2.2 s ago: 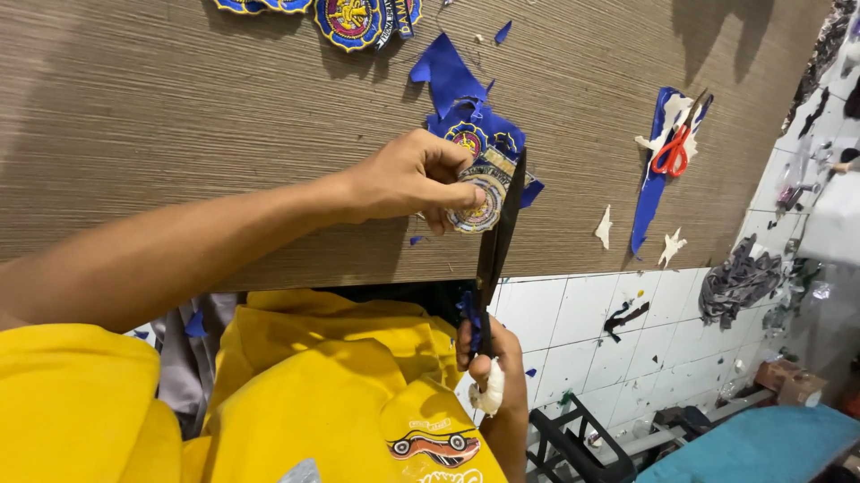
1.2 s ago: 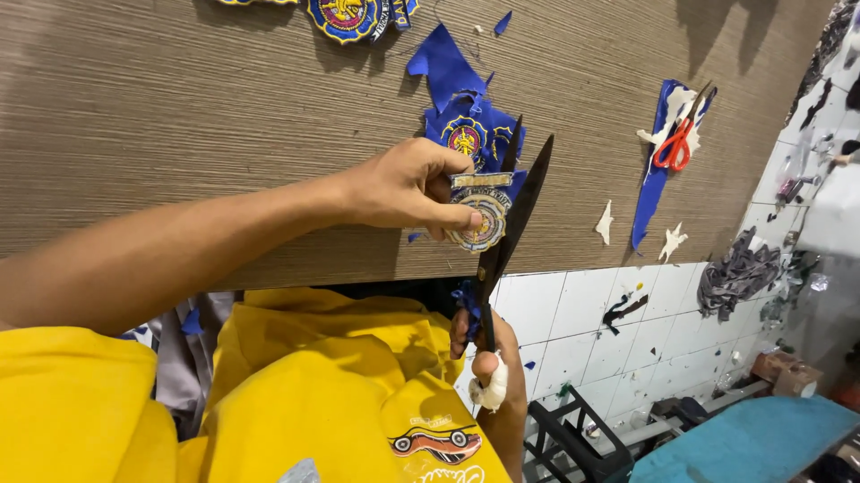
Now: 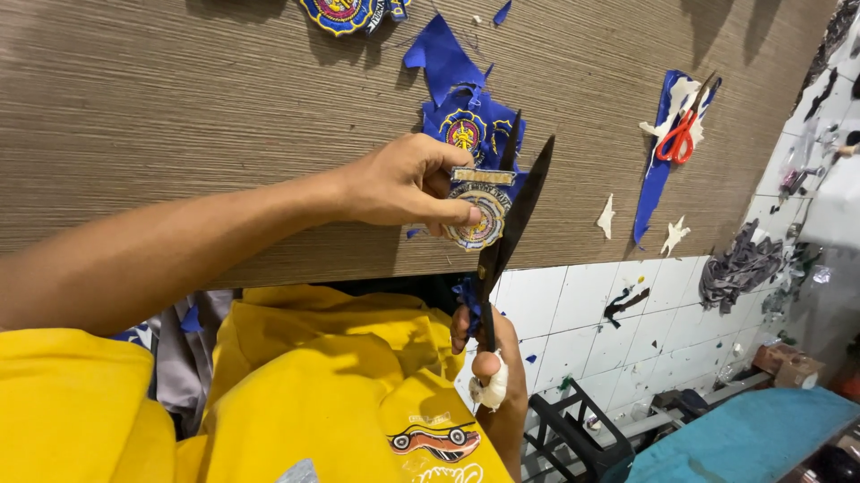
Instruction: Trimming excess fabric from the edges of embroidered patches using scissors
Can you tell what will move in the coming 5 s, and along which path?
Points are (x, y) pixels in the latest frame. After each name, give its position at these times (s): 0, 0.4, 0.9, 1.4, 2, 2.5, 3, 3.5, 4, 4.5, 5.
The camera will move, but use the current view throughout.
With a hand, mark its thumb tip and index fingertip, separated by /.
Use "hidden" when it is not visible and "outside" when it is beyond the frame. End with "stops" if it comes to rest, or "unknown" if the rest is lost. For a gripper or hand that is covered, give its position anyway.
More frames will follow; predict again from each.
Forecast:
large black tailor scissors: (490, 260) (490, 258) (493, 255) (502, 293) (489, 252) (486, 243) (500, 283) (493, 276) (491, 256) (495, 258) (491, 241)
embroidered badge patch: (478, 209) (477, 209) (480, 204) (454, 145) (469, 149) (467, 169) (462, 158) (470, 156) (470, 170) (473, 174) (470, 189)
left hand: (478, 222)/(453, 208) (480, 221)/(432, 190) (478, 229)/(474, 214) (476, 161)/(485, 132) (485, 180)/(477, 179) (482, 185)/(443, 199) (480, 152)/(478, 151) (479, 144)/(472, 126) (483, 159)/(483, 150) (483, 160)/(478, 152) (481, 178)/(480, 157)
right hand: (495, 365)/(461, 331) (492, 361)/(464, 332) (489, 360)/(464, 328) (516, 368)/(473, 345) (498, 355)/(464, 322) (499, 350)/(464, 318) (524, 382)/(484, 356) (520, 382)/(477, 364) (514, 367)/(471, 344) (522, 368)/(477, 350) (499, 361)/(466, 326)

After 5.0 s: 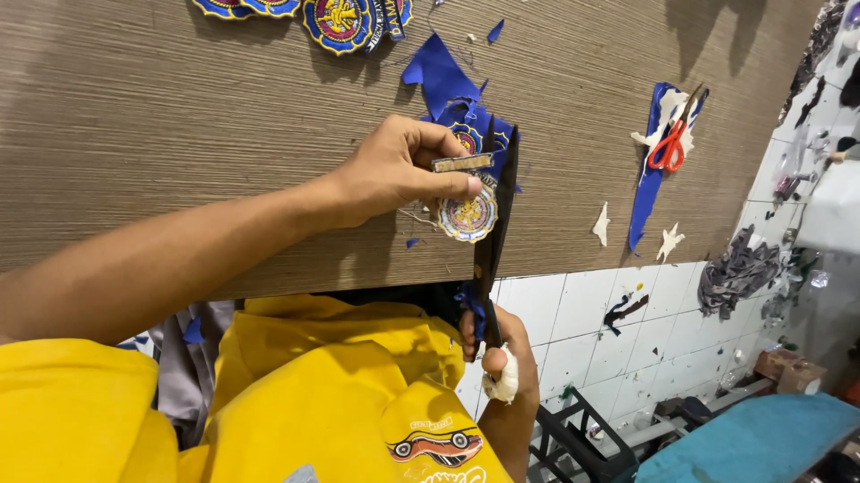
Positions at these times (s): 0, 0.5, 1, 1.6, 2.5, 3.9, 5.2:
large black tailor scissors: (488, 251) (487, 248) (488, 247) (474, 238) (471, 243) (518, 246) (490, 275)
embroidered badge patch: (466, 201) (463, 205) (462, 207) (470, 202) (491, 214) (493, 213) (475, 227)
left hand: (477, 190)/(476, 171) (474, 191)/(474, 176) (470, 189)/(474, 174) (465, 184)/(477, 168) (471, 200)/(465, 204) (471, 198)/(481, 184) (478, 205)/(450, 213)
right hand: (498, 369)/(465, 335) (491, 364)/(467, 331) (486, 352)/(467, 328) (459, 343)/(443, 319) (468, 345)/(435, 321) (495, 330)/(458, 306) (500, 377)/(469, 354)

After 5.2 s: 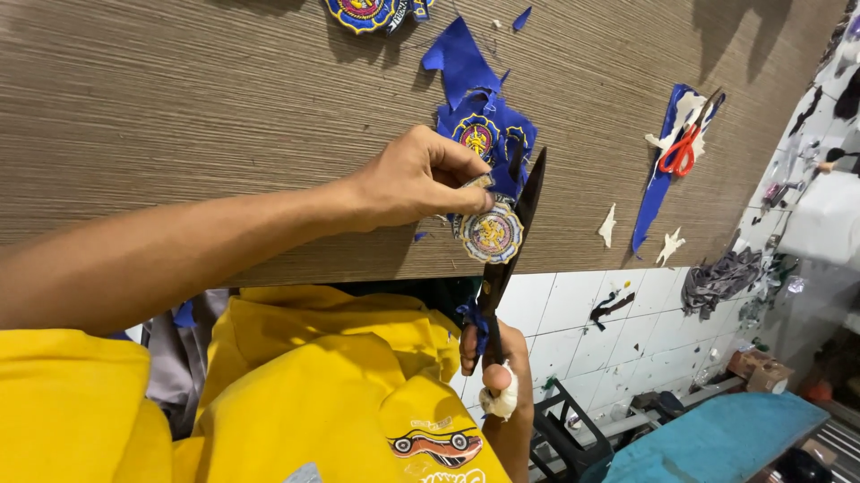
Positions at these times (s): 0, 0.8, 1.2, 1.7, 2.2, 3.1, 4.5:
large black tailor scissors: (497, 274) (494, 272) (505, 261) (492, 279) (478, 261) (475, 250) (469, 252)
embroidered badge patch: (489, 225) (489, 226) (473, 207) (474, 183) (481, 175) (471, 186) (463, 187)
left hand: (494, 203)/(464, 209) (492, 201)/(456, 212) (484, 185)/(503, 171) (501, 178)/(509, 139) (493, 196)/(507, 138) (490, 189)/(450, 146) (476, 197)/(449, 143)
right hand: (504, 379)/(470, 352) (497, 378)/(467, 350) (491, 362)/(467, 343) (460, 356)/(454, 344) (490, 371)/(448, 346) (491, 354)/(445, 339) (475, 351)/(456, 338)

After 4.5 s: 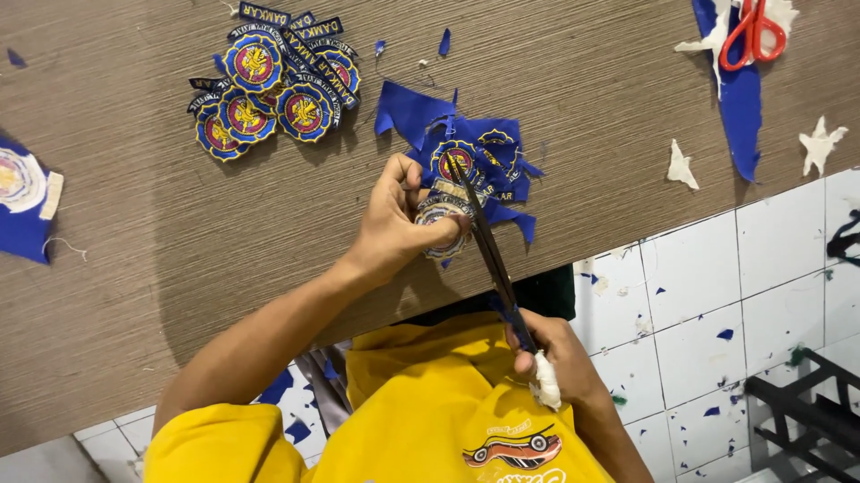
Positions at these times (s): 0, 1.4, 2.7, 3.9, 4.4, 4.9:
embroidered badge patch: (443, 219) (443, 218) (479, 224) (468, 240) (471, 248) (470, 246)
left hand: (460, 222)/(413, 189) (461, 220)/(423, 189) (473, 221)/(470, 199) (470, 218)/(469, 221) (476, 224)/(470, 231) (474, 225)/(472, 228)
right hand: (518, 364)/(520, 350) (520, 355)/(521, 348) (498, 348)/(508, 347) (511, 363)/(501, 353) (507, 363)/(497, 348) (499, 351)/(502, 348)

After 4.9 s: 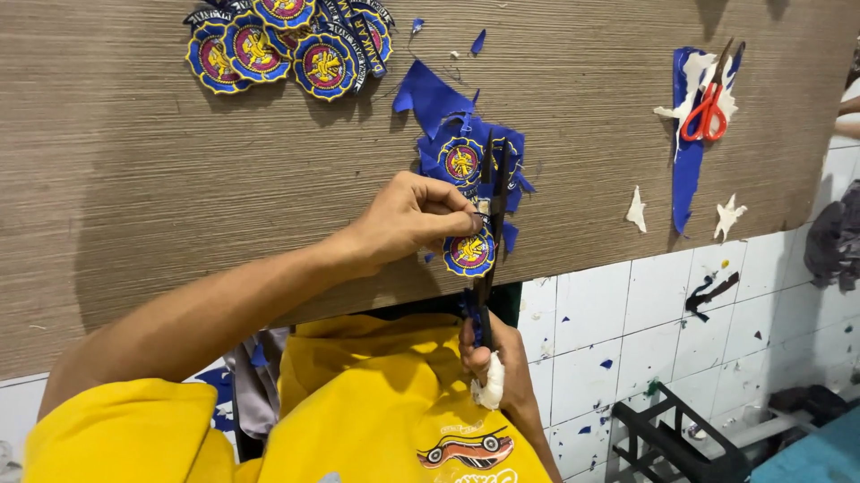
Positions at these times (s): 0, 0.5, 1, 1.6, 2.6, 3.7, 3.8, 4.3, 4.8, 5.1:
large black tailor scissors: (488, 258) (488, 254) (492, 261) (490, 277) (489, 272) (519, 268) (520, 268) (533, 265) (533, 270) (526, 275)
embroidered badge patch: (469, 244) (466, 244) (443, 213) (442, 222) (442, 226) (437, 212) (439, 212) (465, 202) (470, 218) (456, 220)
left hand: (478, 224)/(474, 227) (477, 226)/(477, 219) (478, 215)/(478, 207) (476, 225)/(478, 229) (465, 232)/(475, 232) (464, 199)/(471, 212) (464, 199)/(473, 207) (471, 196)/(486, 174) (472, 210)/(492, 183) (474, 217)/(480, 154)
right hand: (480, 350)/(469, 349) (477, 351)/(471, 349) (488, 358)/(473, 355) (504, 384)/(479, 365) (499, 384)/(486, 367) (497, 342)/(541, 355) (501, 337)/(541, 356) (508, 340)/(523, 350) (502, 330)/(510, 339) (505, 344)/(498, 344)

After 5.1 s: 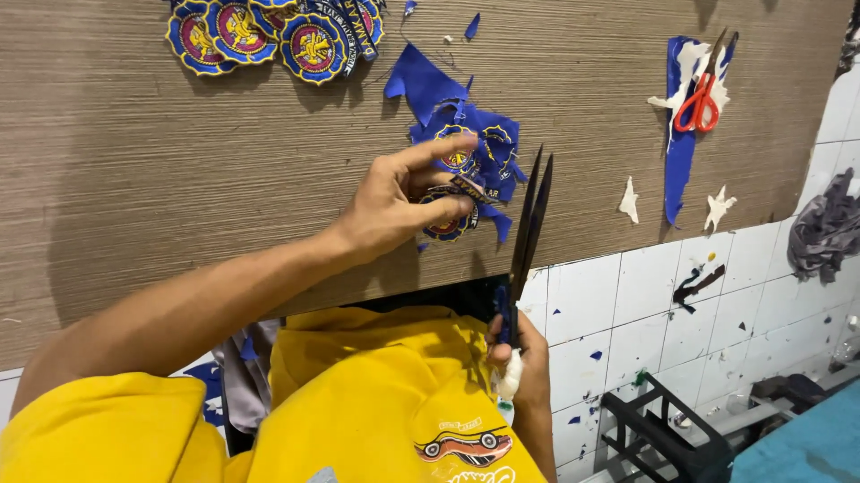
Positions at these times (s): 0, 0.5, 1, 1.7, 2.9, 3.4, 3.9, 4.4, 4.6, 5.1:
large black tailor scissors: (520, 266) (496, 257) (501, 269) (490, 275) (490, 252) (491, 253) (486, 255) (483, 256) (485, 258) (498, 275)
embroidered badge patch: (450, 209) (452, 202) (455, 205) (454, 209) (455, 202) (453, 207) (447, 212) (447, 211) (448, 207) (452, 190)
left hand: (469, 206)/(475, 142) (465, 181)/(476, 173) (468, 197)/(481, 196) (471, 220)/(459, 176) (473, 208)/(426, 178) (472, 217)/(425, 178) (456, 222)/(428, 181) (454, 224)/(427, 182) (458, 219)/(452, 185) (469, 204)/(472, 190)
right hand: (499, 335)/(492, 335) (485, 340)/(478, 336) (491, 360)/(483, 346) (504, 381)/(479, 360) (486, 341)/(474, 345) (473, 338)/(476, 348) (483, 359)/(481, 354) (480, 362)/(479, 359) (489, 367)/(476, 358) (517, 384)/(493, 368)

